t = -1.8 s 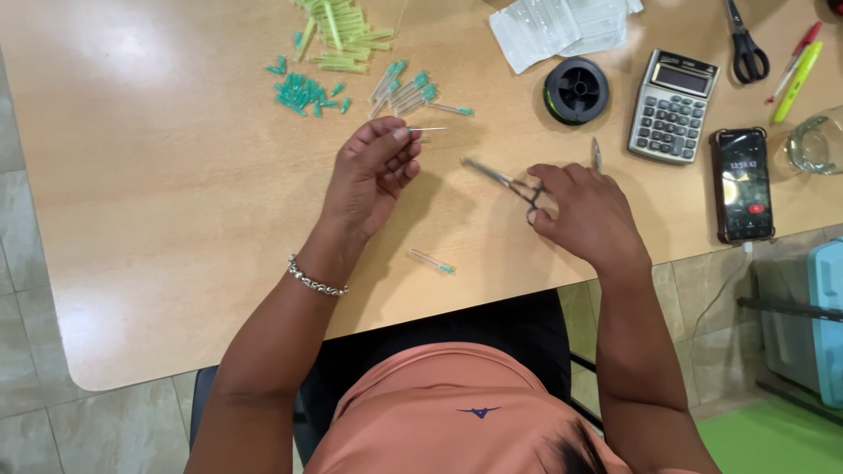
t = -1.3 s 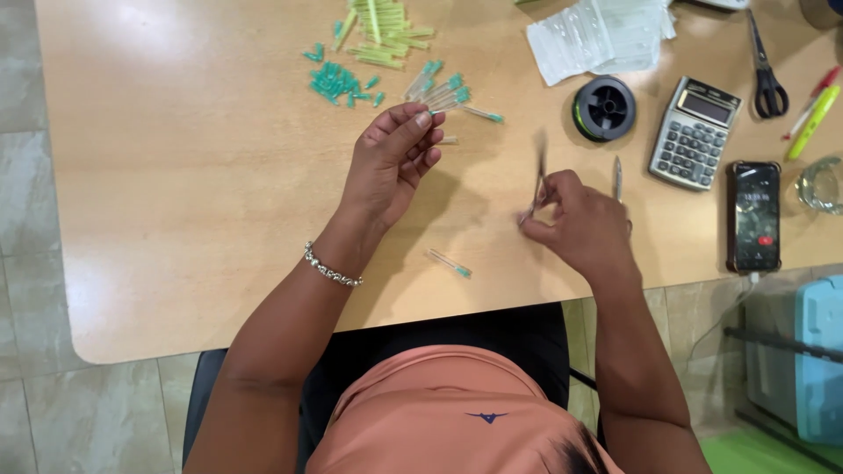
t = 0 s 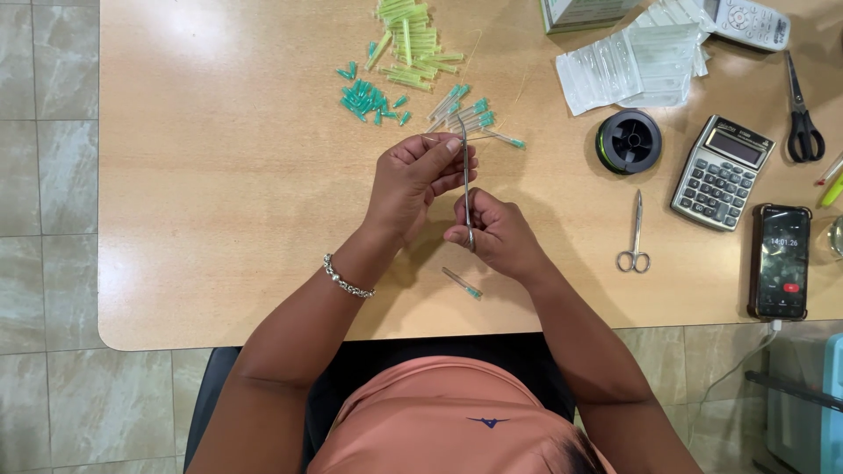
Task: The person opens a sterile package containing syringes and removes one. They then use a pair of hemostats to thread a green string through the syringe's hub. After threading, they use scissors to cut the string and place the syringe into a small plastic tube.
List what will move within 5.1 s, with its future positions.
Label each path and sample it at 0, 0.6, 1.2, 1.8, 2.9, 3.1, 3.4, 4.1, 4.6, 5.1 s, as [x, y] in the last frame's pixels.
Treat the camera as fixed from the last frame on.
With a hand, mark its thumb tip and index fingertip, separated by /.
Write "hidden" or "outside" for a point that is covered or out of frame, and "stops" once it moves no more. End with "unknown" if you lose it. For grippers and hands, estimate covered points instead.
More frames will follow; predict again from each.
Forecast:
steel hemostat forceps: [468, 184] [470, 188] [468, 188] [472, 192] [487, 214] [527, 215] [565, 210] [585, 204] stops
thin metal needle: [479, 138] [480, 140] [475, 138] [476, 142] [476, 134] [474, 131] [486, 144] [494, 150] [520, 145] hidden
teal needle hub: [460, 141] [461, 144] [456, 143] [459, 147] [459, 141] [456, 139] [467, 152] [471, 156] [474, 157] [364, 96]
thin green thread: hidden hidden hidden hidden hidden hidden hidden [425, 153] [492, 152] hidden
left hand: [457, 143]/[460, 139] [459, 145]/[460, 150] [454, 144]/[457, 148] [456, 143]/[462, 151] [454, 139]/[458, 141] [453, 140]/[457, 140] [460, 148]/[468, 152] [465, 152]/[473, 165] [468, 155]/[471, 166] [356, 103]/[364, 92]
right hand: [446, 229]/[460, 222] [452, 236]/[458, 223] [452, 236]/[459, 228] [495, 242]/[464, 241] [470, 269]/[474, 230] [522, 266]/[537, 220] [567, 253]/[591, 218] [478, 163]/[480, 151] [518, 137]/[522, 143] [719, 124]/[715, 114]

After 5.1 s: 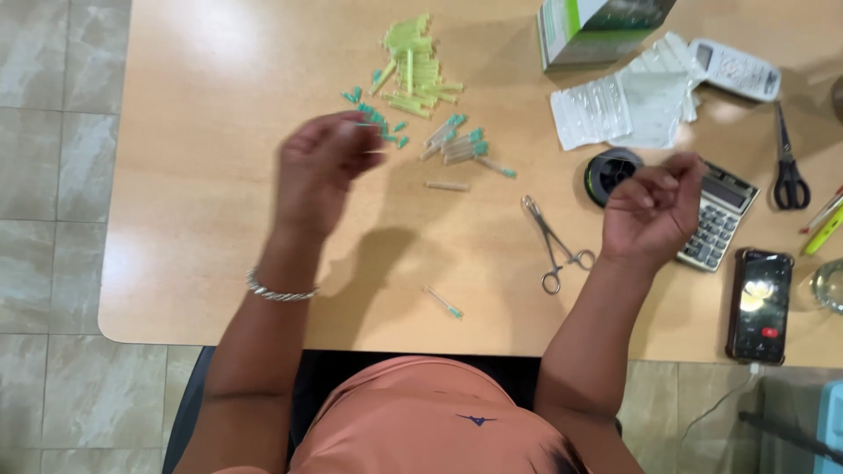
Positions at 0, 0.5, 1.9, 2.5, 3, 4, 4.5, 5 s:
thin metal needle: hidden hidden hidden [498, 209] [516, 212] stops
teal needle hub: [361, 125] [63, 147] hidden hidden hidden hidden hidden hidden
thin green thread: hidden hidden [487, 207] [530, 194] [514, 169] [514, 199] stops
left hand: [353, 131]/[361, 120] [51, 144]/[54, 142] [477, 204]/[470, 210] [503, 199]/[504, 198] [509, 223]/[510, 217] stops
right hand: [696, 171]/[693, 162] [721, 176]/[717, 171] [500, 210]/[504, 212] [580, 205]/[593, 206] [536, 194]/[522, 192] [514, 193]/[521, 204] [519, 189]/[517, 198] [521, 191]/[517, 194]

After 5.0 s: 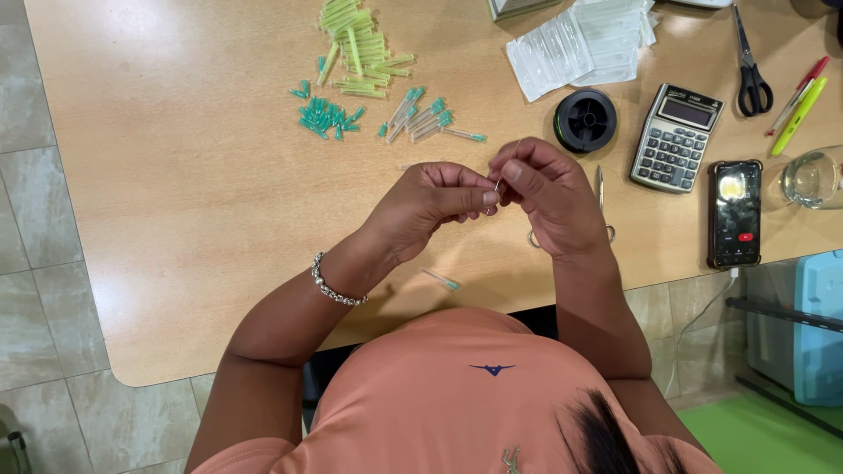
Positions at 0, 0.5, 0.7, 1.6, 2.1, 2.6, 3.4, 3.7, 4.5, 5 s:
steel hemostat forceps: [533, 236] [533, 236] [533, 236] [533, 236] [533, 236] [533, 236] [533, 196] [533, 202] [566, 198] [505, 209]
thin metal needle: [497, 187] [496, 186] [497, 186] [498, 186] [498, 186] [498, 187] [490, 180] [488, 172] [488, 164] [497, 180]
thin green thread: [499, 174] [499, 173] [499, 173] [501, 173] [501, 173] [501, 172] [521, 152] [517, 145] [507, 133] hidden
left hand: [495, 200]/[495, 191] [494, 199]/[494, 191] [494, 199]/[494, 192] [496, 200]/[494, 192] [495, 200]/[493, 192] [495, 200]/[494, 192] [489, 191]/[489, 180] [485, 184]/[484, 172] [486, 179]/[482, 165] [493, 188]/[490, 174]
right hand: [503, 163]/[499, 166] [502, 162]/[500, 166] [504, 160]/[502, 167] [507, 159]/[504, 164] [508, 156]/[503, 163] [510, 154]/[504, 160] [546, 242]/[562, 200] [552, 240]/[564, 198] [542, 249]/[546, 209] [534, 275]/[477, 251]

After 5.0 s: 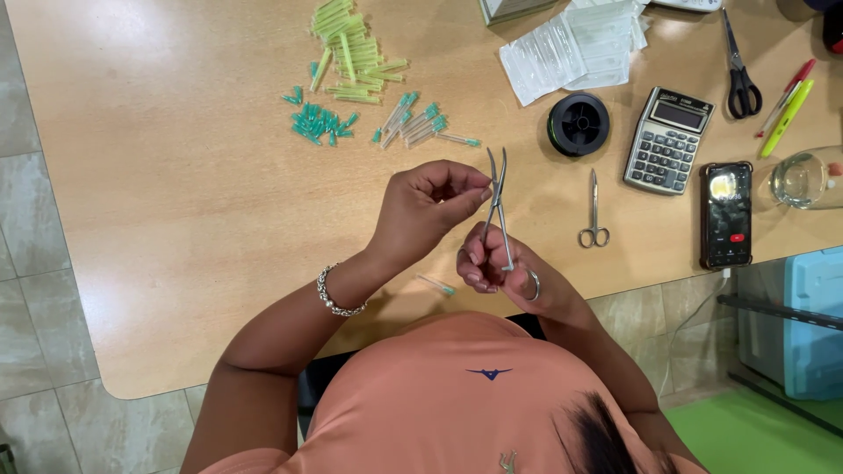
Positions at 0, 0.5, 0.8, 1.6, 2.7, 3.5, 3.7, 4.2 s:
right hand: [529, 282]/[472, 257] [522, 275]/[479, 258] [518, 274]/[485, 265] [553, 282]/[483, 271] [516, 276]/[493, 282] [554, 273]/[483, 278] [546, 275]/[488, 279] [516, 278]/[493, 284]

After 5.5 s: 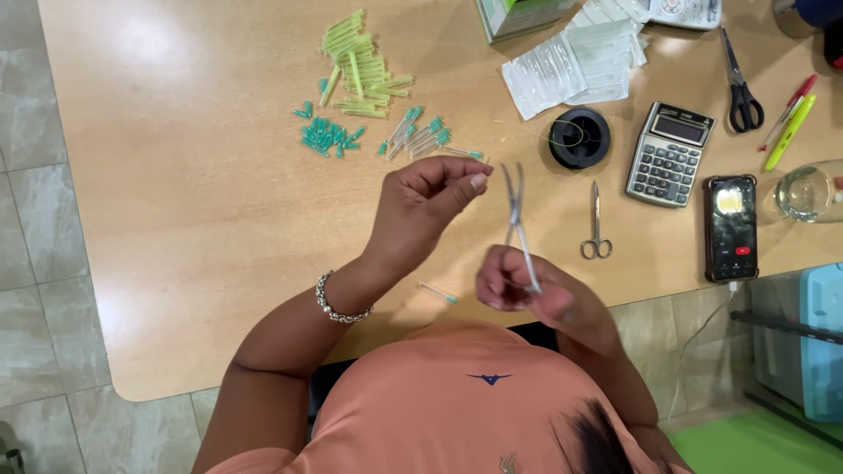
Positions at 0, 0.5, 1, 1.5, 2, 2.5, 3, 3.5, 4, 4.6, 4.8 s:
steel hemostat forceps: [516, 230] [507, 209] [502, 211] stops
thin metal needle: [487, 169] [501, 182] stops
thin green thread: [560, 134] [555, 147] [550, 139] [549, 150] [545, 139] [545, 145] [549, 150] [550, 158] stops
left hand: [485, 176]/[485, 167] [493, 193]/[495, 184] [486, 193]/[490, 181] [484, 195]/[489, 181] [481, 195]/[486, 180] [482, 195]/[487, 180] [480, 198]/[488, 184] stops
right hand: [575, 303]/[492, 286] [577, 270]/[485, 270] [566, 267]/[491, 276] [563, 268]/[497, 279] [542, 268]/[501, 283] [552, 266]/[500, 284] [557, 265]/[503, 287] stops

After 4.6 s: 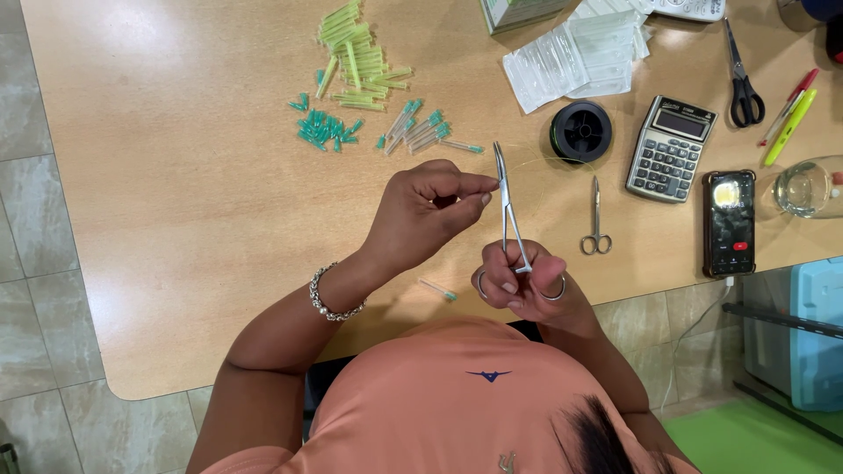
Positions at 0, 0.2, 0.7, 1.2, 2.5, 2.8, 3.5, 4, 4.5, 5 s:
steel hemostat forceps: [508, 212] [507, 212] [516, 221] [510, 255] [492, 235] stops
thin metal needle: [499, 180] [499, 180] [499, 189] [482, 187] [466, 164] [494, 145] [504, 133] [490, 143] [490, 141] [510, 131]
left hand: [485, 198]/[492, 183] [484, 198]/[491, 183] [481, 199]/[491, 183] [479, 202]/[485, 180] [455, 170]/[454, 168] [483, 151]/[482, 149] [486, 164]/[491, 160] [466, 135]/[469, 117] [460, 134]/[464, 108] [479, 159]/[488, 135]
right hand: [568, 264]/[510, 288] [565, 267]/[510, 288] [553, 282]/[487, 278] [523, 302]/[535, 248] [470, 155]/[474, 155] [500, 133]/[502, 136] [504, 131]/[505, 131] [489, 147]/[492, 146] [493, 145]/[492, 144] [511, 129]/[506, 124]

